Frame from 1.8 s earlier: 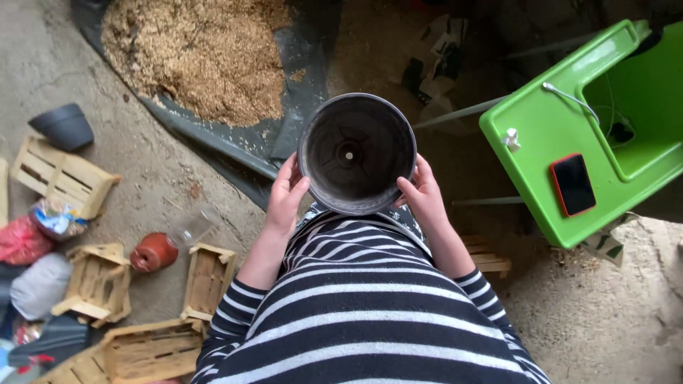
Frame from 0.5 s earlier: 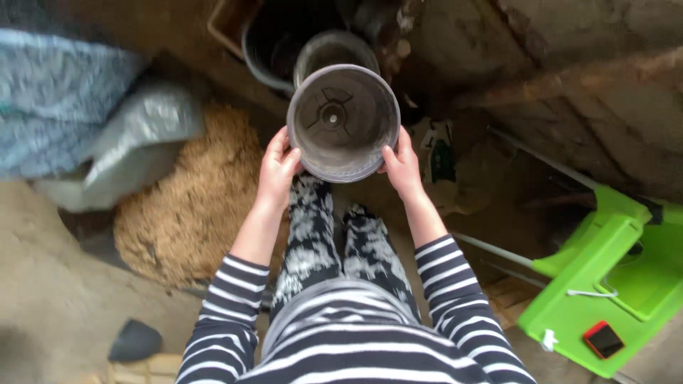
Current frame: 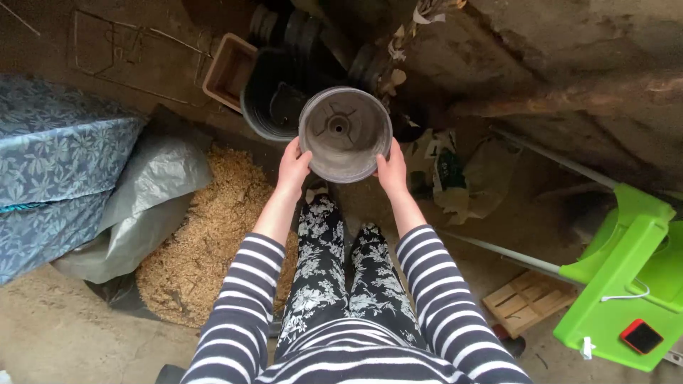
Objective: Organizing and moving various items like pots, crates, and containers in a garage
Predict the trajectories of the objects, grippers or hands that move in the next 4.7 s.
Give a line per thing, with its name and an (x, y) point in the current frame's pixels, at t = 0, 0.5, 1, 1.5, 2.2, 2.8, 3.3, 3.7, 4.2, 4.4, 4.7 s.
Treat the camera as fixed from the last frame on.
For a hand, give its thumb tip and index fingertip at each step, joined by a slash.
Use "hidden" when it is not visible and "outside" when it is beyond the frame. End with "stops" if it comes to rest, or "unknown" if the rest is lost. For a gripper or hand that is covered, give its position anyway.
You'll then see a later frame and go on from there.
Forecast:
gray plastic flower pot: (345, 134) (344, 132) (338, 114) stops
brown plastic flower pot: (511, 343) (511, 343) (511, 343) (511, 343) (511, 343) (511, 343) (511, 343) (511, 343) (493, 337) (509, 356) (540, 379)
left hand: (313, 151)/(299, 134) (304, 147)/(296, 133) (301, 155)/(281, 135) (355, 258)/(359, 231) (458, 379)/(475, 372) outside outside (527, 347)/(523, 339) (497, 325)/(496, 314) (512, 346)/(511, 334) (541, 367)/(539, 353)
right hand: (381, 152)/(392, 135) (379, 153)/(391, 134) (377, 162)/(392, 144) (407, 261)/(416, 246) outside outside outside outside/(501, 382) (481, 346)/(471, 344) (496, 363)/(489, 360) outside/(522, 383)

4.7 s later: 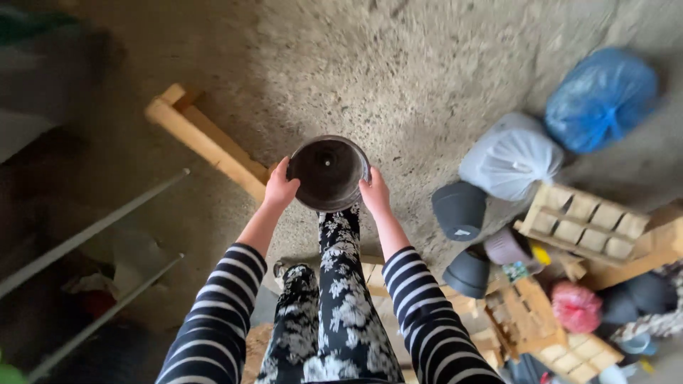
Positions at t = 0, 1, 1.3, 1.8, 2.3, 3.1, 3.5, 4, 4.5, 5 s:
brown plastic flower pot: (329, 173) outside outside outside outside outside outside outside outside outside
left hand: (296, 182)/(287, 158) outside outside outside outside outside outside outside outside outside
right hand: (359, 179)/(369, 168) outside outside outside outside outside outside outside outside outside

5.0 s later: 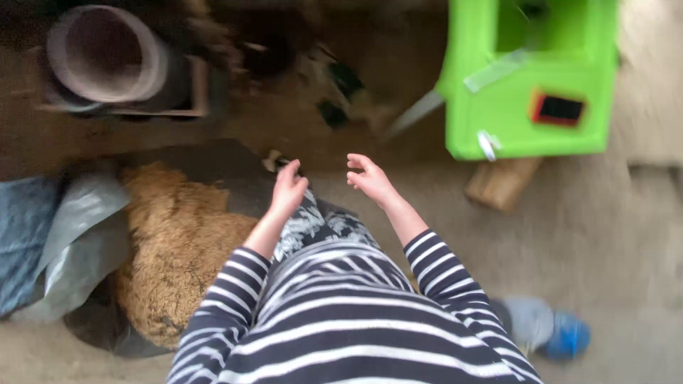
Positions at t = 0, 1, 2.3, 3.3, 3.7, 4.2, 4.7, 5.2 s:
left hand: (305, 183)/(299, 164) (515, 236)/(516, 233) (618, 230)/(609, 222) outside outside outside outside outside
right hand: (350, 176)/(351, 158) (476, 290)/(478, 287) (600, 366)/(594, 364) outside outside outside outside/(585, 375) outside

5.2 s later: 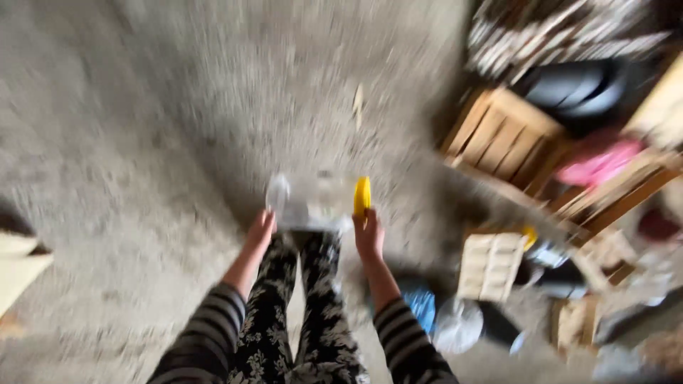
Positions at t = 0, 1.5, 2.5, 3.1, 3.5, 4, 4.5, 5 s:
left hand: (276, 212)/(270, 212) outside unknown

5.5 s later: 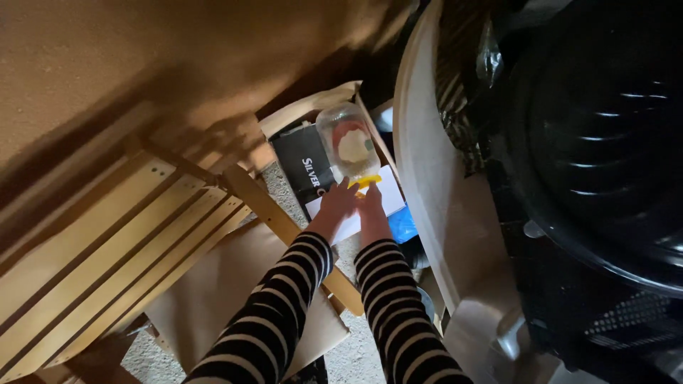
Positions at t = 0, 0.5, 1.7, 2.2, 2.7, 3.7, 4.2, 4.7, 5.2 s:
clear plastic jar with yellow lid: (350, 145) (342, 158) hidden hidden hidden hidden hidden hidden hidden
left hand: (355, 201)/(358, 186) (344, 230)/(346, 208) outside outside outside outside outside outside outside
right hand: (346, 199)/(369, 186) (358, 219)/(362, 208) outside outside outside outside outside outside outside

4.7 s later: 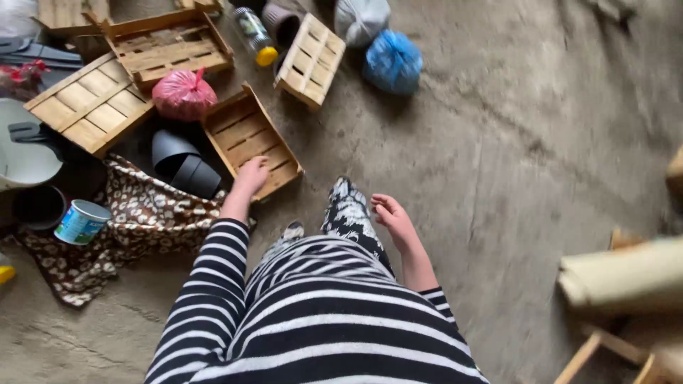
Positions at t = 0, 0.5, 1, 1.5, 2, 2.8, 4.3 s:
slatted wooden crate: (251, 142) (251, 142) (251, 142) (272, 149) (259, 136) (232, 236) outside
left hand: (266, 168)/(268, 158) (302, 179)/(298, 176) (281, 194)/(278, 198) (279, 196)/(272, 201) (272, 188)/(271, 194) (332, 272)/(332, 277) outside
right hand: (377, 205)/(373, 194) (367, 119)/(361, 114) (338, 163)/(343, 162) (320, 169)/(326, 168) (330, 155)/(339, 162) (318, 157)/(315, 157) (128, 326)/(101, 322)

